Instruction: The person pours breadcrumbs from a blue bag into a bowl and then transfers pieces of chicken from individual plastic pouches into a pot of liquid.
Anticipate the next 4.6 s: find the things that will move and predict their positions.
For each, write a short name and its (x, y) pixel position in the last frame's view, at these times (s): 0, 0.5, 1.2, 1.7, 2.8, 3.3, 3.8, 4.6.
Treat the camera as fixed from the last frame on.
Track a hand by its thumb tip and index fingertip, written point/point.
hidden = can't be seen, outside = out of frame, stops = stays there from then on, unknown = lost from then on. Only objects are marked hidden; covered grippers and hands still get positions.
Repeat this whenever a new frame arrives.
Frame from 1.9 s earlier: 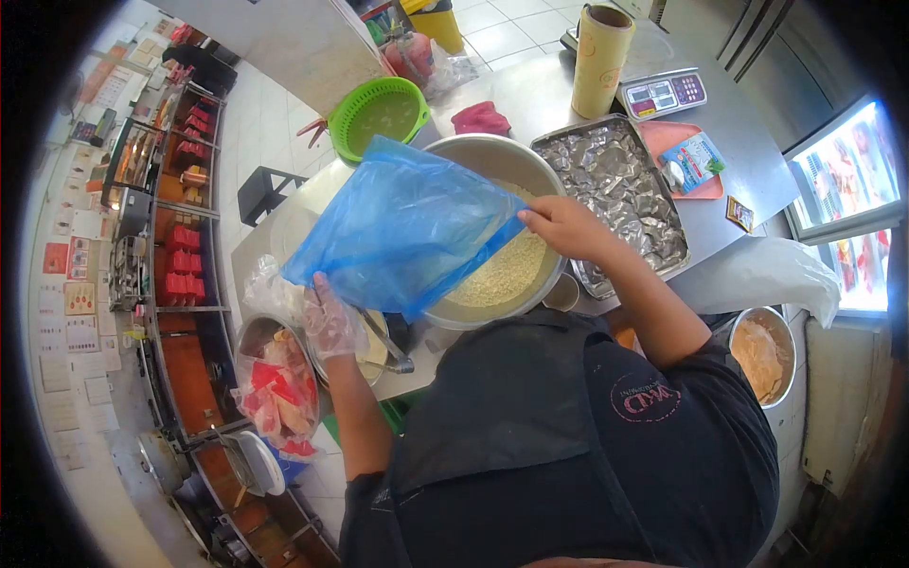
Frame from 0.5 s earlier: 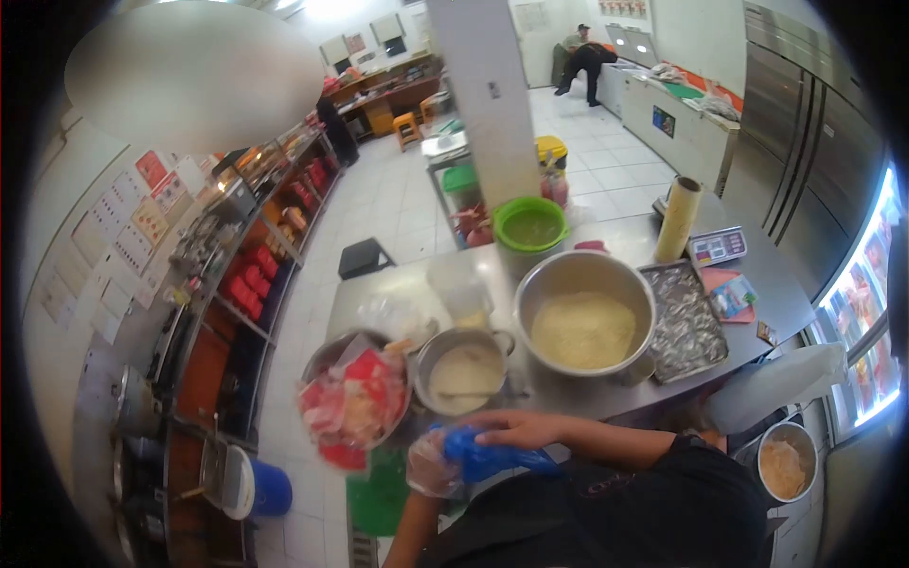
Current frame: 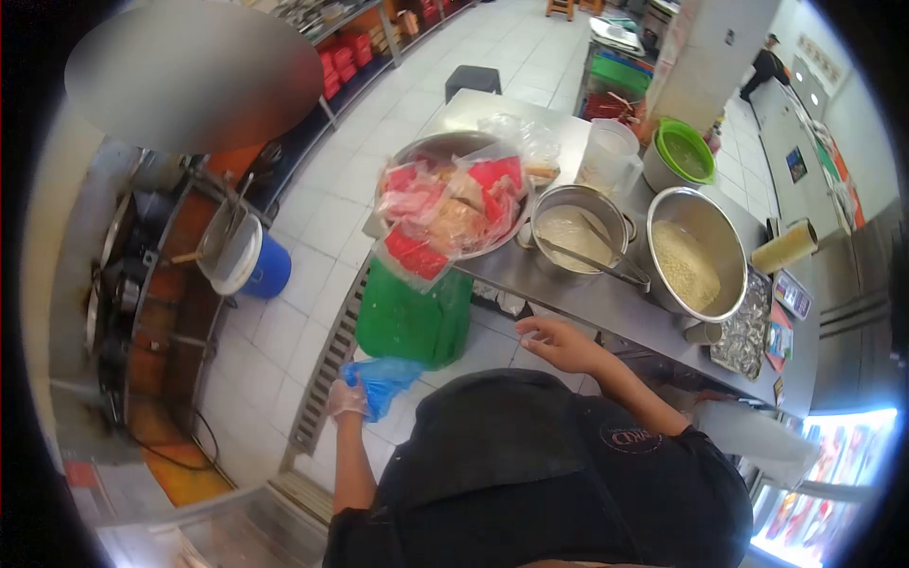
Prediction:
empty blue plastic bag: (381, 383) (375, 432) (389, 319) (421, 323) hidden hidden hidden hidden
left hand: (359, 374)/(349, 388) (369, 450)/(366, 452) (375, 324)/(369, 336) (401, 350)/(405, 349) (626, 384)/(624, 377) (679, 415)/(682, 413) (669, 441)/(676, 444) (663, 439)/(674, 441)
right hand: (525, 346)/(518, 327) (530, 346)/(527, 332) (537, 422)/(545, 419) (553, 468)/(556, 468) (556, 519)/(551, 519) (663, 453)/(667, 452) stops

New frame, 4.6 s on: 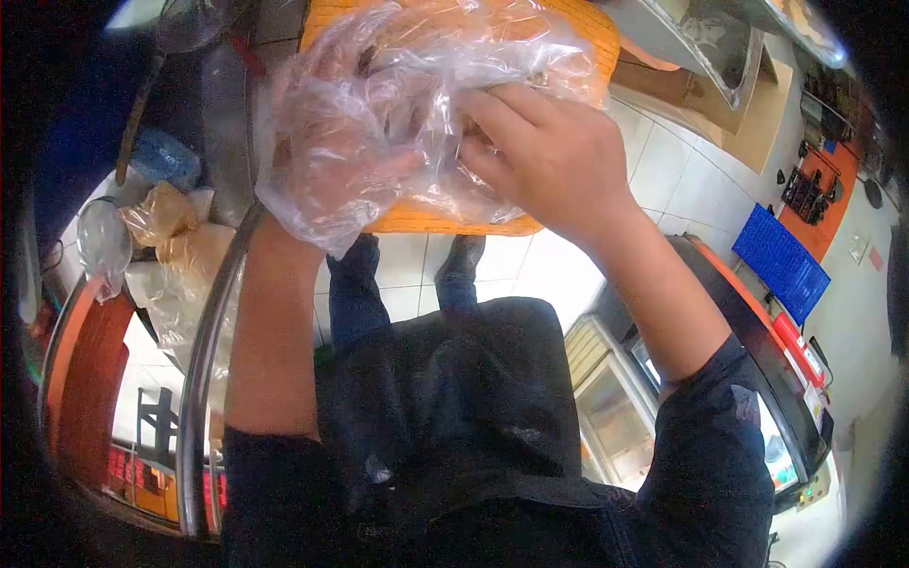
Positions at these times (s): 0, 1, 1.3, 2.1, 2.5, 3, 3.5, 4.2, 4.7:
clear plastic bag of fried chicken: (462, 106) (461, 114) (462, 111) (465, 115) (466, 121) (471, 118) (491, 123) (448, 143) (448, 143)
small piece of fried chicken: hidden hidden hidden (458, 107) (470, 115) (533, 146) (549, 208) hidden hidden
left hand: (411, 134)/(415, 67) (411, 142)/(412, 81) (411, 142)/(409, 81) (394, 143)/(408, 85) (402, 142)/(407, 89) (415, 150)/(416, 89) (455, 153)/(460, 76) (194, 152)/(186, 151) (174, 132)/(163, 139)
right hand: (467, 141)/(474, 111) (457, 143)/(458, 111) (451, 141)/(443, 107) (475, 124)/(483, 127) (501, 129)/(506, 116) (562, 195)/(565, 173) (570, 235)/(565, 210) (577, 455)/(520, 441) (497, 319)/(494, 313)

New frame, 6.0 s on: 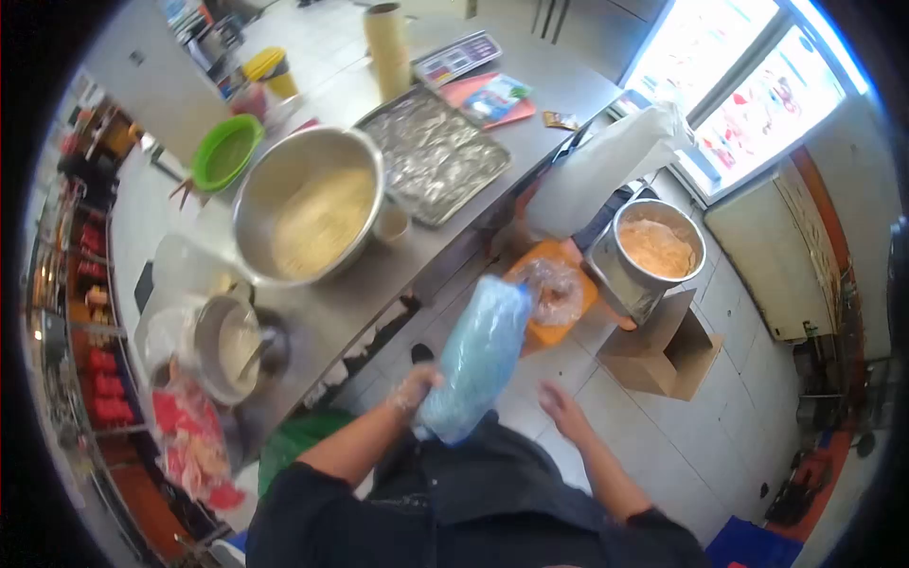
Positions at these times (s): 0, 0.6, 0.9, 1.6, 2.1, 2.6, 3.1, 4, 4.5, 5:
blue bag of breadcrumbs: (476, 358) (138, 394) (109, 394) (132, 349) (126, 394) (96, 431) (92, 439) (82, 408) (57, 415) (76, 419)
sheet of clear cling film: (476, 358) (226, 353) (195, 361) (224, 354) (226, 374) (168, 375) (174, 390) (171, 371) (156, 385) (168, 389)
left hand: (438, 381)/(462, 374) (182, 357)/(241, 318) (171, 347)/(208, 318) (236, 311)/(244, 298) (186, 396)/(219, 350) (182, 395)/(148, 382) (176, 406)/(172, 364) (193, 385)/(156, 366) (154, 411)/(161, 340) (158, 407)/(181, 334)
right hand: (538, 404)/(543, 383) (249, 351)/(239, 291) (188, 321)/(169, 253) (227, 279)/(206, 284) (292, 249)/(292, 263) (208, 390)/(186, 323) (160, 370)/(149, 330) (130, 299)/(136, 309) (140, 329)/(122, 334) (154, 344)/(141, 347)

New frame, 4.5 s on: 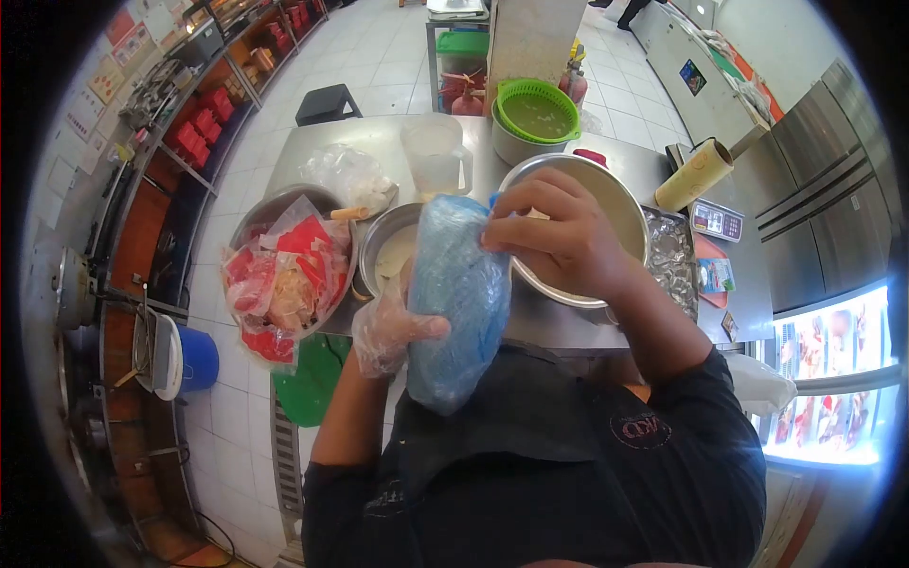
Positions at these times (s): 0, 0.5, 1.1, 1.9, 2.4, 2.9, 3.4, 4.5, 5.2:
blue bag of breadcrumbs: (457, 301) (468, 318) (478, 322) (467, 331) (470, 322) (471, 324) (460, 314) (446, 313) (459, 304)
sheet of clear cling film: (457, 301) (468, 318) (478, 322) (467, 331) (473, 322) (472, 327) (468, 338) (496, 300) (493, 287)
left hand: (449, 330)/(458, 245) (449, 327)/(483, 263) (454, 327)/(492, 274) (466, 313)/(490, 268) (443, 280)/(477, 280) (452, 279)/(483, 271) (436, 285)/(471, 275) (381, 296)/(439, 283) (453, 320)/(446, 264)
right hand: (503, 247)/(489, 232) (522, 288)/(509, 276) (535, 229)/(530, 232) (528, 324)/(540, 314) (510, 288)/(509, 290) (503, 339)/(528, 327) (495, 322)/(513, 316) (491, 275)/(512, 283) (510, 261)/(482, 265)

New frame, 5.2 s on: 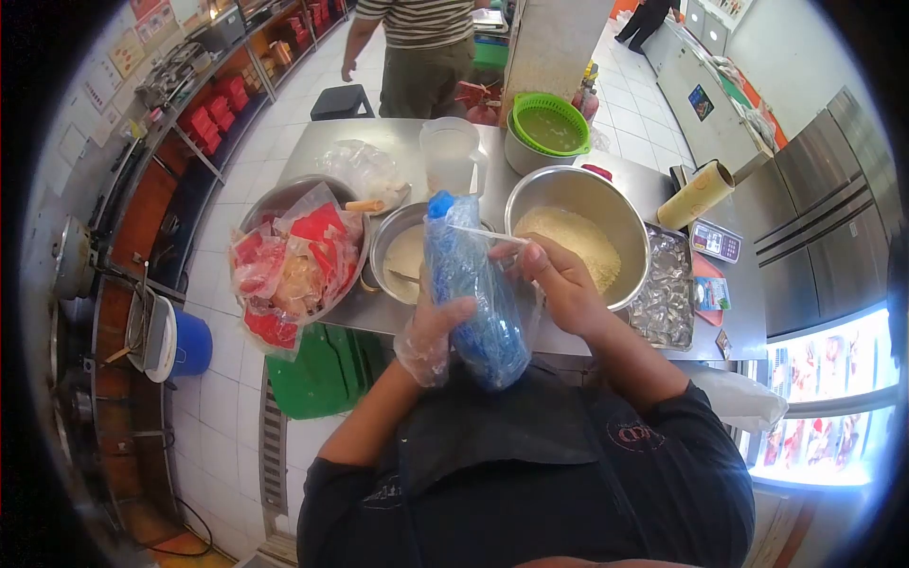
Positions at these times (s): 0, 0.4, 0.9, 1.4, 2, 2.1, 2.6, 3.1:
blue bag of breadcrumbs: (474, 291) (481, 294) (481, 294) (492, 290) (469, 266) (457, 269) (486, 281) (470, 291)
sheet of clear cling film: (508, 277) (520, 270) (531, 267) (560, 249) (551, 277) (564, 257) (634, 242) (675, 240)
left hand: (470, 303)/(463, 255) (466, 318)/(478, 261) (482, 318)/(479, 249) (442, 281)/(486, 275) (466, 269)/(476, 242) (439, 266)/(475, 241) (424, 255)/(499, 255) (404, 270)/(491, 270)
right hand: (528, 251)/(499, 256) (538, 210)/(533, 226) (539, 210)/(550, 226) (621, 188)/(609, 223) (593, 227)/(605, 257) (624, 213)/(627, 238) (784, 133)/(766, 163) unknown

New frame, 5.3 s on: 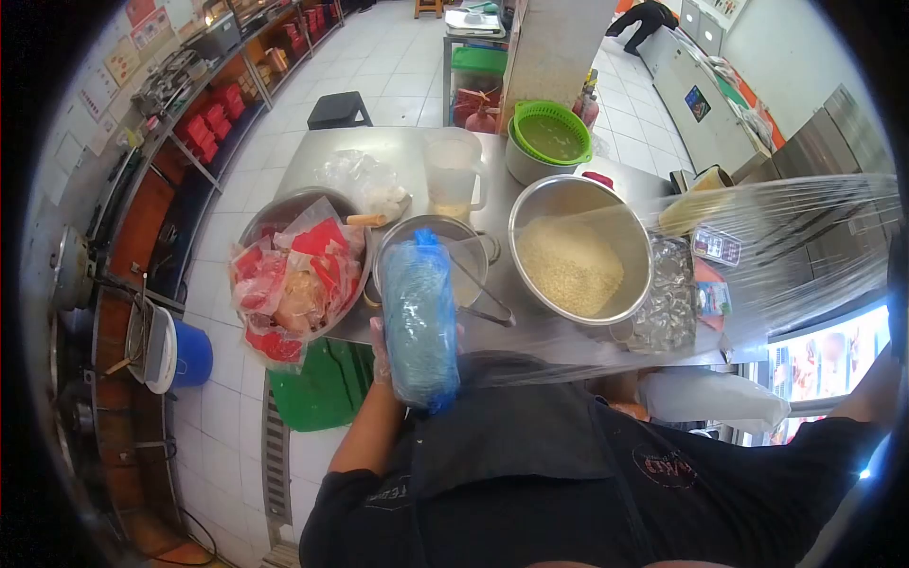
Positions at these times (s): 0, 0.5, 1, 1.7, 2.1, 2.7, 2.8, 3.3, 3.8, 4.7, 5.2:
blue bag of breadcrumbs: hidden hidden (412, 335) (462, 303) (520, 305) (517, 345) (521, 349) (516, 360) (533, 349) (674, 203) (683, 238)
sheet of clear cling film: hidden hidden (640, 347) (563, 343) (589, 356) (473, 284) (472, 281) (497, 287) (481, 289) (664, 155) (687, 285)

